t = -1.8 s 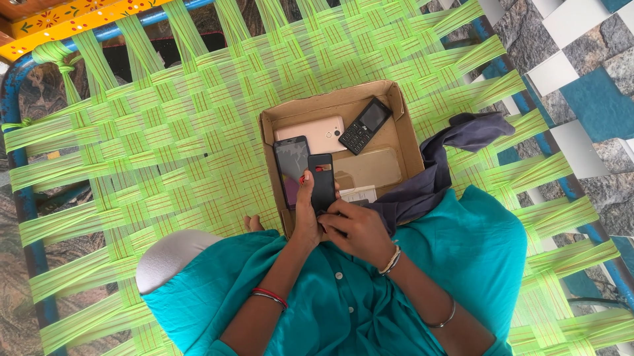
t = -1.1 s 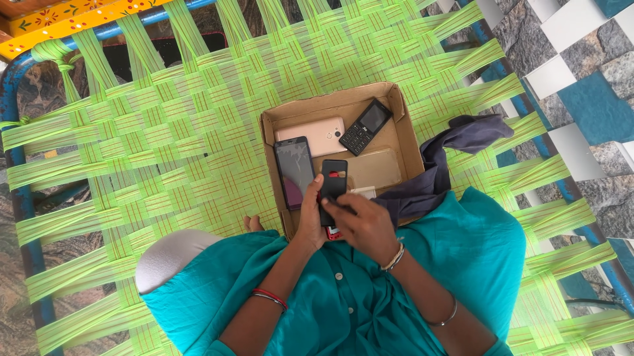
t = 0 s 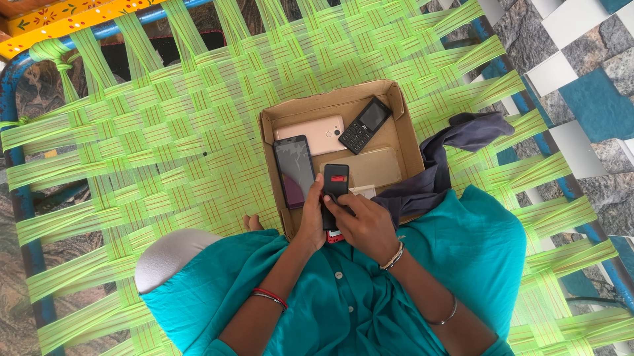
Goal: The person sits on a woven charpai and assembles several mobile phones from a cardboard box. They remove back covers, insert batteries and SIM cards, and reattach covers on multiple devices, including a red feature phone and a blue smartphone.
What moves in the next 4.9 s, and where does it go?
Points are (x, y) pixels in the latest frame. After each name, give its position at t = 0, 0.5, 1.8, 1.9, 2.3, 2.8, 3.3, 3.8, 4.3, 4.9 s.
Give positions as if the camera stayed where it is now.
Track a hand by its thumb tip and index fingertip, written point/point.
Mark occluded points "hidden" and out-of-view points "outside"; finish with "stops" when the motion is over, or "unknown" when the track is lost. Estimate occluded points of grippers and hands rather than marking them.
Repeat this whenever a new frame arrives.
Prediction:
black phone back cover: (335, 193) (337, 194) (342, 205) (341, 203) (344, 207) (343, 206) (342, 204) (336, 199) (334, 197) (326, 189)
red feature phone: (335, 207) (337, 208) (341, 215) (340, 215) (342, 217) (341, 216) (340, 215) (332, 208) (329, 207) (323, 201)
left hand: (317, 176)/(341, 183) (322, 178)/(343, 188) (334, 181)/(354, 195) (330, 180)/(349, 187) (336, 181)/(355, 196) (336, 180)/(356, 194) (334, 178)/(353, 192) (325, 175)/(343, 184) (324, 174)/(336, 175) (345, 188)/(335, 177)
right hand: (340, 218)/(325, 198) (336, 217)/(328, 202) (356, 197)/(347, 176) (348, 206)/(338, 188) (356, 197)/(346, 177) (355, 195)/(347, 177) (353, 192)/(343, 175) (351, 201)/(345, 186) (349, 206)/(342, 198) (359, 190)/(357, 182)

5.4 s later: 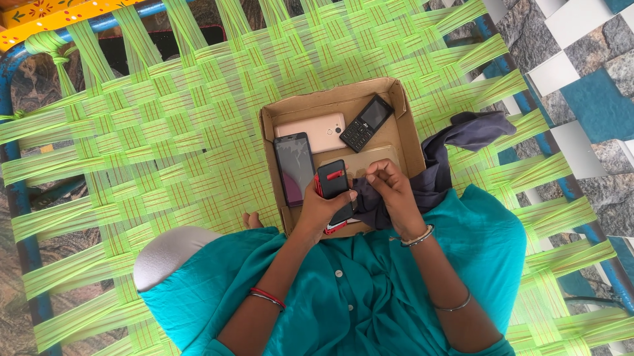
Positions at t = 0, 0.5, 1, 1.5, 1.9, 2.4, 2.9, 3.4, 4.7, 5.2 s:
black phone back cover: (335, 190) (331, 188) (333, 188) (330, 186) (328, 186) (331, 188) (336, 190) (323, 183) (331, 190) (340, 199)
left hand: (355, 195)/(346, 171) (348, 187)/(338, 172) (353, 190)/(341, 175) (347, 187)/(336, 172) (344, 188)/(336, 168) (349, 189)/(338, 172) (354, 195)/(348, 175) (302, 164)/(332, 173) (314, 172)/(337, 178) (326, 174)/(347, 179)
right hand: (370, 177)/(369, 174) (355, 193)/(355, 179) (363, 189)/(360, 183) (388, 175)/(382, 178) (368, 177)/(364, 179) (370, 185)/(369, 189) (378, 180)/(371, 190) (339, 214)/(328, 199) (340, 213)/(327, 197) (346, 200)/(339, 181)

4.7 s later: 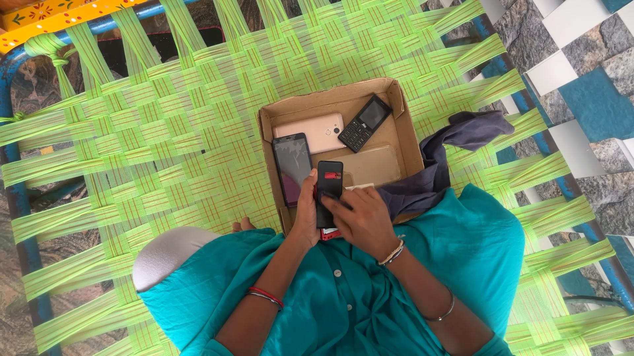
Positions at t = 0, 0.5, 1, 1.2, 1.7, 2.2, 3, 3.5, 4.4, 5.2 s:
black phone back cover: (328, 192) (337, 201) (340, 202) (336, 197) (338, 200) (336, 199) (337, 198) (329, 193) (313, 184) (313, 187)
red feature phone: (328, 205) (336, 211) (338, 212) (335, 207) (336, 210) (332, 207) (331, 207) (325, 202) (313, 194) (313, 196)
left hand: (311, 173)/(333, 180) (323, 176)/(344, 180) (330, 174)/(347, 185) (323, 172)/(341, 184) (325, 175)/(344, 184) (325, 174)/(344, 179) (328, 176)/(343, 176) (315, 172)/(329, 171) (287, 167)/(319, 166) (287, 169)/(319, 170)
right hand: (336, 215)/(324, 198) (343, 201)/(335, 182) (349, 193)/(342, 174) (355, 190)/(350, 171) (356, 191)/(351, 173) (352, 198)/(347, 184) (356, 192)/(349, 180) (346, 203)/(338, 191) (328, 229)/(315, 221) (341, 220)/(331, 213)

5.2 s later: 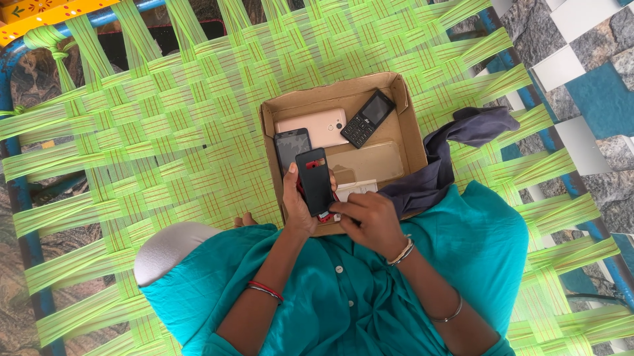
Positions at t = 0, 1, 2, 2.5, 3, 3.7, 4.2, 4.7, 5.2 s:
black phone back cover: (316, 182) (325, 185) (334, 191) (336, 192) (335, 190) (319, 180) (331, 180) (343, 183) (336, 180)
red feature phone: (316, 191) (325, 196) (333, 200) (336, 202) (333, 199) (321, 192) (325, 196) (323, 195) (323, 190)
left hand: (290, 164)/(322, 165) (300, 166)/(332, 168) (316, 171)/(342, 177) (320, 171)/(345, 177) (321, 165)/(344, 175) (297, 160)/(325, 160) (305, 162)/(330, 161) (325, 167)/(329, 162) (286, 169)/(324, 158)
right hand: (344, 216)/(334, 208) (331, 217)/(318, 200) (341, 202)/(329, 186) (343, 201)/(331, 185) (357, 184)/(348, 167) (357, 183)/(361, 169) (338, 196)/(344, 181) (339, 193)/(342, 180) (346, 199)/(337, 171)

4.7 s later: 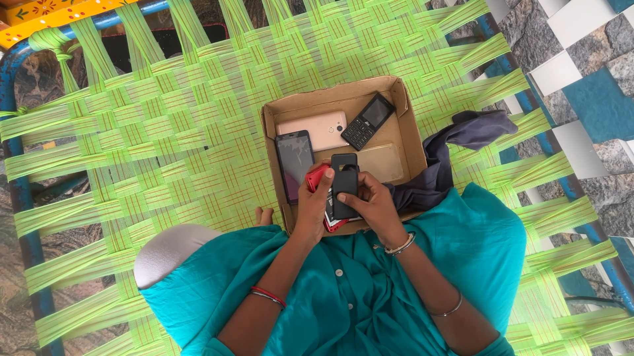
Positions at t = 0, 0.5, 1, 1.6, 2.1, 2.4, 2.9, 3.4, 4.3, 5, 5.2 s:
black phone back cover: (345, 186) (338, 183) (330, 189) (337, 202) (342, 205) (344, 204) (344, 205) (341, 202) (341, 192) (333, 182) (334, 182)
red feature phone: (325, 198) (325, 193) (324, 193) (335, 196) (341, 197) (341, 196) (342, 197) (342, 197) (342, 189) (334, 179) (335, 179)
left hand: (327, 170)/(330, 165) (288, 173)/(326, 162) (291, 173)/(330, 161) (342, 180)/(347, 160) (352, 188)/(349, 170) (350, 189)/(350, 176) (348, 188)/(348, 177) (338, 178)/(340, 171) (345, 179)/(342, 167) stops
right hand: (340, 196)/(343, 183) (348, 202)/(339, 174) (327, 208)/(327, 183) (350, 189)/(339, 192) (354, 196)/(344, 191) (353, 196)/(351, 191) (351, 198)/(350, 196) (350, 195)/(345, 194) (352, 190)/(345, 181) (351, 199)/(344, 184) (350, 201)/(343, 186)

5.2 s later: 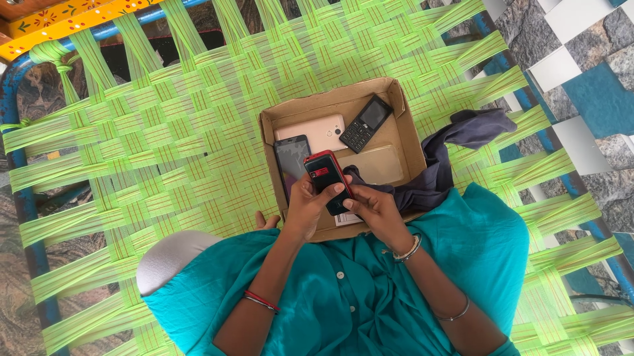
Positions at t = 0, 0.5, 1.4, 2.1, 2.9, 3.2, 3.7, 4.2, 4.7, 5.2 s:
black phone back cover: (330, 185) (317, 180) (322, 178) (324, 185) (327, 190) (336, 208) (347, 190) (345, 193) (348, 186) (345, 191)
red feature phone: (331, 182) (317, 181) (320, 184) (323, 193) (325, 191) (339, 210) (345, 186) (343, 188) (347, 181) (344, 186)
left hand: (340, 186)/(336, 170) (325, 176)/(316, 160) (334, 184)/(304, 155) (317, 178)/(312, 163) (311, 173)/(310, 155) (335, 181)/(355, 202) (344, 196)/(344, 172) (345, 194)/(343, 180) stops
right hand: (346, 204)/(340, 189) (343, 194)/(336, 188) (346, 205)/(346, 184) (336, 209)/(343, 188) (329, 213)/(339, 202) (345, 223)/(339, 185) (357, 198)/(354, 178) (355, 197)/(351, 179) (356, 191)/(353, 168) (354, 193)/(351, 178)

